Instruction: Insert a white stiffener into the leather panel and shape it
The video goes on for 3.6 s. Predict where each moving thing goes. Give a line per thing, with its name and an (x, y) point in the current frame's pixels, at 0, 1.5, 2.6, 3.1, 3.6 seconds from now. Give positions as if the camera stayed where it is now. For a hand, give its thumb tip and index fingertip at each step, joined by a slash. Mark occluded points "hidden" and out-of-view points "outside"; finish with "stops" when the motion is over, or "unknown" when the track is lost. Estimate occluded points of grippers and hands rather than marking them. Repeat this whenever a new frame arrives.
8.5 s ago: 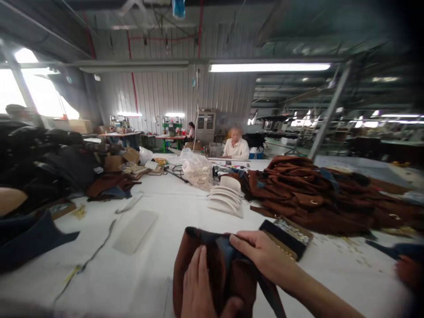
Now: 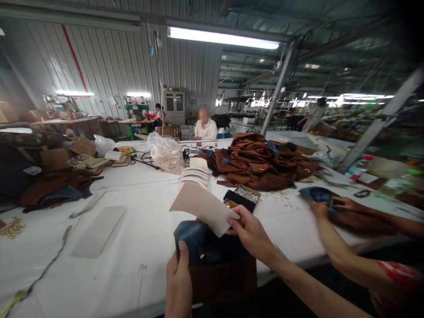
brown leather panel with blue lining: (217, 261) (214, 251) (217, 252) (219, 251) (209, 249)
white curved stiffener sheet: (202, 207) hidden (210, 296) (208, 271) (197, 265)
left hand: (183, 239)/(187, 237) (188, 244)/(192, 248) (193, 252)/(190, 245) (178, 257)/(187, 253) (173, 253)/(182, 250)

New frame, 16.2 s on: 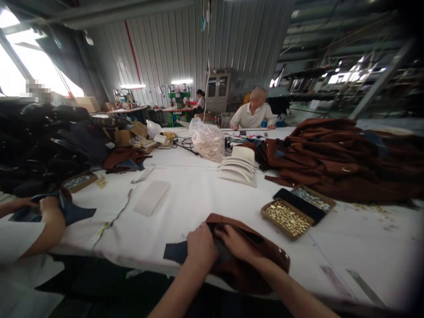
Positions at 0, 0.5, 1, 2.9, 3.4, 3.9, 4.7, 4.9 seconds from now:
brown leather panel with blue lining: (235, 253) (233, 254) (232, 253) (228, 248) (231, 250) (233, 254) (221, 259) (225, 260)
left hand: (208, 242)/(206, 232) (207, 240)/(203, 236) (209, 238)/(203, 232) (203, 236)/(201, 229) (200, 237)/(202, 228) (196, 243)/(202, 234) (214, 281)/(214, 238) (228, 290)/(222, 237)
right hand: (216, 230)/(213, 232) (211, 236)/(213, 238) (210, 234)/(213, 238) (207, 230)/(206, 231) (213, 227)/(207, 225) (217, 236)/(210, 237) (229, 240)/(219, 239) (236, 243)/(227, 239)

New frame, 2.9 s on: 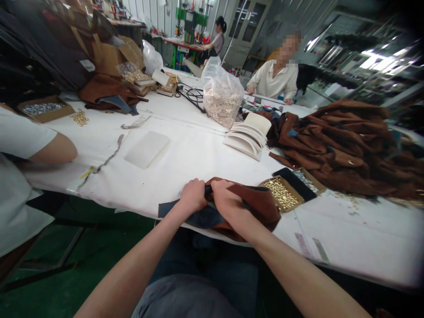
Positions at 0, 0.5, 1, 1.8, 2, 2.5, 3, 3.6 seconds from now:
brown leather panel with blue lining: (229, 212) (230, 214) (234, 218) (235, 228) (240, 230) (258, 227) (257, 225) (255, 227)
left hand: (204, 197)/(203, 191) (201, 198)/(204, 190) (198, 203)/(204, 196) (232, 251)/(227, 206) (247, 262)/(238, 207) (246, 261)/(246, 219) (241, 260)/(242, 225) (226, 236)/(237, 225)
right hand: (209, 193)/(208, 193) (216, 191)/(210, 188) (219, 200)/(212, 200) (244, 211)/(234, 208) (255, 216)/(245, 210) (274, 231)/(258, 226) (279, 236)/(261, 230) (276, 233)/(259, 227)

